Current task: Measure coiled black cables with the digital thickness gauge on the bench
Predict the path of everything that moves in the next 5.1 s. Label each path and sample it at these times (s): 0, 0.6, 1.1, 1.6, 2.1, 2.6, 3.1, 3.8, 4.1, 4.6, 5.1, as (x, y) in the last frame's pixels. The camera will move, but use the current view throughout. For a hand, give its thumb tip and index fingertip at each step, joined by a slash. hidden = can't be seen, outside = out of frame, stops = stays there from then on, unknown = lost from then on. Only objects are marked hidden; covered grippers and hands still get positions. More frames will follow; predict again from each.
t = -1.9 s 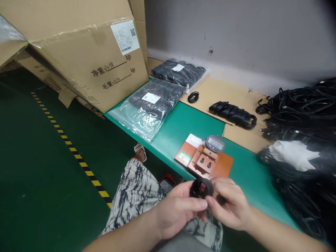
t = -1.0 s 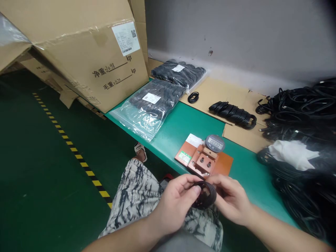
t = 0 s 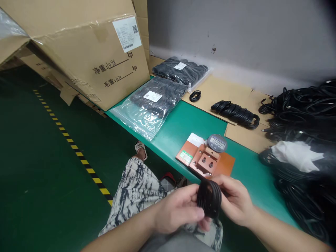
coiled black cable: (209, 199) (201, 196) (195, 181) (197, 178) (197, 176) (197, 175) (198, 174) stops
left hand: (210, 216)/(212, 206) (214, 214)/(208, 200) (205, 193)/(200, 190) (201, 192)/(198, 183) (202, 191)/(201, 181) (202, 189)/(201, 181) (201, 187)/(199, 182) (200, 185)/(199, 180) stops
right hand: (212, 187)/(210, 193) (209, 193)/(208, 194) (207, 189)/(200, 179) (210, 185)/(204, 176) (209, 184)/(205, 175) (208, 183)/(204, 174) (210, 181)/(204, 172) stops

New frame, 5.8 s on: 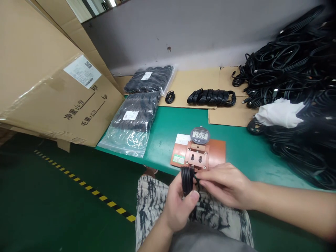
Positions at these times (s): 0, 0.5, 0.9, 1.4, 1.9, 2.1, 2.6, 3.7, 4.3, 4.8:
coiled black cable: (187, 181) (195, 189) (186, 187) (168, 90) (168, 95) stops
coiled black cable: hidden hidden hidden hidden (190, 97) (192, 96) (176, 120) (196, 198) (196, 198) (198, 195)
left hand: (194, 192)/(194, 183) (204, 204)/(205, 194) (199, 196)/(192, 176) (174, 96)/(166, 94) (181, 94)/(175, 91) (193, 96)/(190, 101) (181, 131)/(178, 130) (192, 194)/(197, 189) (190, 202)/(194, 190) (196, 191)/(200, 212)
right hand: (205, 182)/(194, 176) (206, 188)/(197, 180) (209, 189)/(203, 184) (205, 184)/(201, 187) (206, 184)/(200, 187) (205, 186)/(200, 187) (205, 185)/(199, 187) (207, 201)/(206, 204) (208, 196)/(194, 196) (206, 194)/(196, 194)

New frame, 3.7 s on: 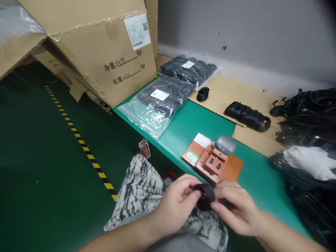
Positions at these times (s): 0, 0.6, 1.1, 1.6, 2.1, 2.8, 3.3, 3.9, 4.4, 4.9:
coiled black cable: (204, 196) (207, 197) (207, 194) (211, 185) (210, 182) (210, 180) (211, 180) (211, 180) (211, 180) (210, 186)
left hand: (201, 191)/(207, 189) (202, 198)/(208, 188) (206, 190)/(200, 210) (206, 179)/(197, 194) (206, 177)/(197, 193) (209, 175)/(197, 192) (209, 174)/(198, 193) (210, 175)/(199, 193) (210, 174)/(198, 192) (206, 180)/(202, 198)
right hand: (214, 204)/(212, 206) (215, 200)/(205, 194) (215, 198)/(207, 193) (217, 186)/(213, 192) (215, 185)/(215, 195) (216, 184)/(214, 191) (216, 184)/(208, 185) (216, 184)/(213, 192) (216, 184)/(214, 192) (224, 198)/(217, 196)

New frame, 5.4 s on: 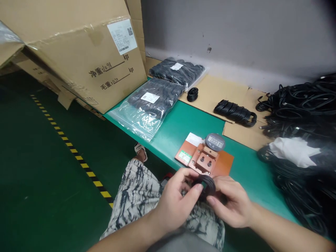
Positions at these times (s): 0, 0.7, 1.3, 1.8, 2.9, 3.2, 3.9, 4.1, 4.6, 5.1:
coiled black cable: (204, 188) (201, 188) (198, 192) (206, 193) (202, 195) (200, 192) (200, 189) (200, 187) (202, 185) (202, 183)
left hand: (200, 185)/(199, 177) (207, 196)/(201, 183) (209, 199)/(205, 193) (210, 215)/(214, 196) (204, 188)/(201, 187) (204, 183)/(196, 185) (196, 186)/(197, 182) (196, 183)/(197, 180) (200, 180)/(200, 177) (202, 178)/(199, 179)
right hand: (210, 198)/(213, 202) (209, 195)/(207, 196) (209, 198)/(211, 203) (217, 191)/(213, 199) (210, 194)/(208, 201) (210, 194)/(203, 197) (208, 192)/(199, 193) (209, 190)/(200, 191) (208, 187)/(202, 191) (208, 185)/(200, 189)

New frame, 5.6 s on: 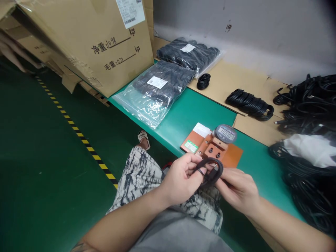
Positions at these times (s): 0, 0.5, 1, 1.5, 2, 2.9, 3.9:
coiled black cable: (208, 172) (209, 174) (209, 172) (209, 172) (209, 171) (209, 170) (206, 180)
left hand: (208, 168)/(206, 167) (207, 169)/(208, 166) (207, 167)/(206, 164) (208, 167)/(207, 165) (211, 166)/(206, 166) (214, 165)/(207, 165) (204, 175)/(200, 172)
right hand: (215, 176)/(207, 179) (216, 176)/(212, 184) (215, 175)/(215, 184) (215, 174)/(214, 183) (216, 173)/(214, 181) (217, 172)/(215, 182) (222, 185)/(212, 186)

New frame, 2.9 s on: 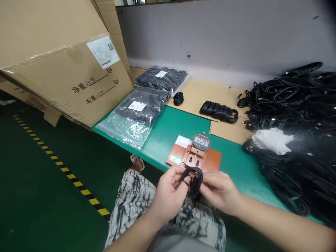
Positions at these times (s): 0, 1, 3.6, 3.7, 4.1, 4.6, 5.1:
coiled black cable: (192, 181) (190, 192) (177, 102) (177, 91) (176, 95) stops
left hand: (194, 176)/(190, 177) (187, 188)/(185, 185) (181, 114)/(179, 117) (180, 99)/(178, 99) (178, 97)/(175, 97) (179, 98)/(178, 93) (203, 109)/(201, 109)
right hand: (199, 182)/(199, 192) (204, 194)/(194, 197) (206, 182)/(195, 189) (205, 183)/(195, 191) unknown

